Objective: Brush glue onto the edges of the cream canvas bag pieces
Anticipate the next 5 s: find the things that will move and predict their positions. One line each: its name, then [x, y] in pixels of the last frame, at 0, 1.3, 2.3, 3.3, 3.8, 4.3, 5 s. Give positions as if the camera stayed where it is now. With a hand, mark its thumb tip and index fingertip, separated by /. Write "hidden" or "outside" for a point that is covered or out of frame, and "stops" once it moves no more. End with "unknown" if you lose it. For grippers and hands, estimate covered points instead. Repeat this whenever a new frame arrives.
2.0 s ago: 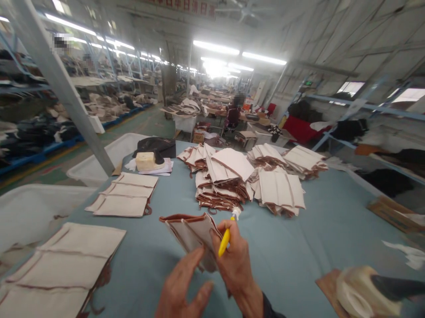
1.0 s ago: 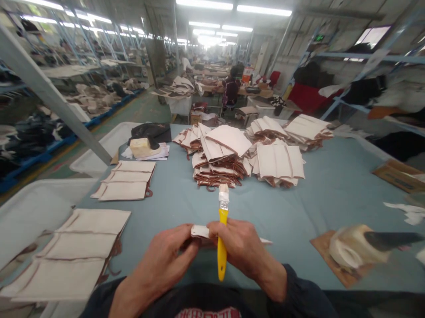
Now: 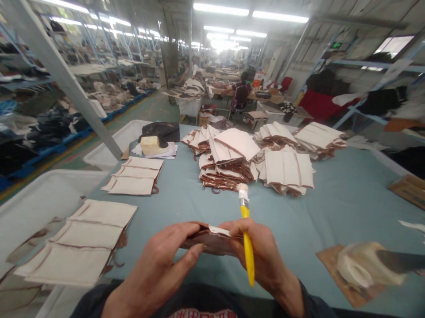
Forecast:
yellow-handled glue brush: [247, 234] [252, 289] outside [241, 254] [241, 234] [254, 199] [275, 201]
cream canvas bag piece with brown lining: [209, 240] [194, 242] [189, 245] [201, 263] [204, 259] [216, 232] [216, 245]
left hand: [197, 243]/[203, 234] [176, 263]/[194, 269] [177, 264]/[184, 282] [197, 256]/[195, 262] [194, 248]/[192, 256] [186, 232]/[192, 214] [195, 250]/[202, 259]
right hand: [229, 235]/[229, 240] [242, 266]/[217, 289] outside [230, 243]/[218, 257] [221, 223]/[214, 223] [245, 191]/[236, 195] [275, 190]/[260, 197]

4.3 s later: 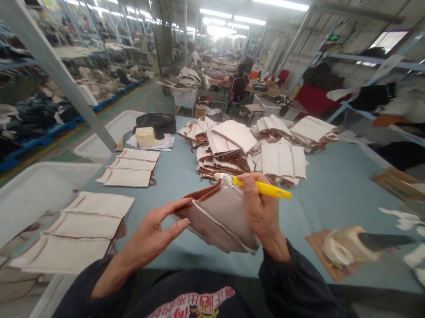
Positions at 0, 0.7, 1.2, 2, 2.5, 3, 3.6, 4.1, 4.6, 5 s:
yellow-handled glue brush: [256, 185] [275, 187] [236, 208] [235, 203] [251, 217] [251, 217] [251, 217] [216, 210] [241, 188] [251, 239]
cream canvas bag piece with brown lining: [218, 217] [217, 230] [212, 236] [215, 248] [200, 234] [208, 240] [204, 245] [194, 241] [208, 229] [199, 255]
left hand: [189, 218]/[193, 202] [198, 234]/[204, 243] [192, 242]/[199, 255] [188, 243]/[196, 251] [202, 224]/[196, 221] [202, 230]/[205, 230] [197, 233]/[200, 235] [197, 227]/[199, 228] [192, 240]/[194, 247] [191, 240]/[188, 255]
right hand: [247, 177]/[237, 183] [276, 177]/[260, 184] [232, 189]/[226, 211] [230, 189]/[222, 209] [247, 204]/[231, 217] unknown

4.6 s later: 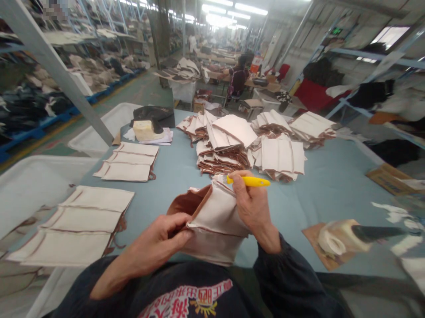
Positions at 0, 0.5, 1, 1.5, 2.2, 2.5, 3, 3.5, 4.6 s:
yellow-handled glue brush: [244, 181] [257, 230] [252, 254] [256, 229] [248, 222] [246, 232] [254, 232] [226, 204] [252, 223]
cream canvas bag piece with brown lining: [211, 221] [202, 247] [202, 215] [206, 234] [214, 248] [212, 246] [212, 250] [209, 246] [202, 234]
left hand: [195, 232]/[197, 239] [194, 233]/[190, 247] [193, 232]/[197, 247] [198, 226]/[199, 239] [209, 226]/[216, 230] [205, 224]/[211, 229] [204, 224]/[209, 228] [202, 221]/[206, 226] [190, 234]/[190, 249]
right hand: [236, 174]/[230, 178] [242, 220]/[231, 227] [235, 249]/[221, 254] [249, 219]/[230, 229] [235, 217]/[224, 225] [238, 226]/[226, 233] [235, 228]/[224, 229] [219, 204]/[212, 198] [238, 218]/[226, 224]

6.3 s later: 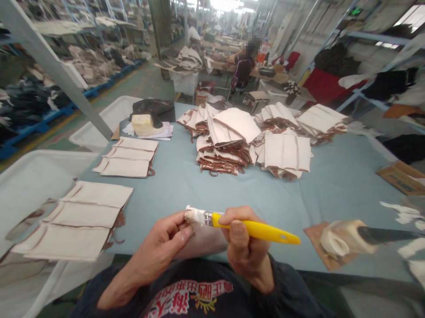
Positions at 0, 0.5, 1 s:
right hand: [235, 219]/[220, 223] [232, 220]/[220, 223] [224, 215]/[214, 220]

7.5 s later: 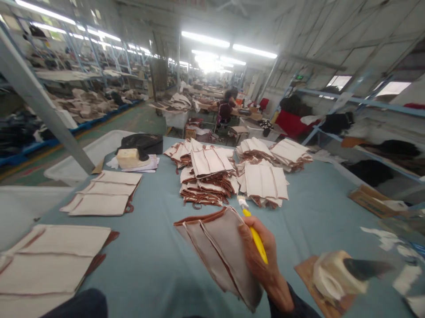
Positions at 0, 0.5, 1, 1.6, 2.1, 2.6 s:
yellow-handled glue brush: [253, 230] [266, 244] [256, 259] [231, 265] [259, 300] outside
cream canvas bag piece with brown lining: [219, 254] [214, 271] [220, 283] [211, 291] [186, 254] [192, 253]
right hand: [239, 222]/[235, 230] [251, 233]/[243, 240] [241, 252]/[232, 255] [219, 278]/[210, 258] [252, 297]/[231, 298] outside

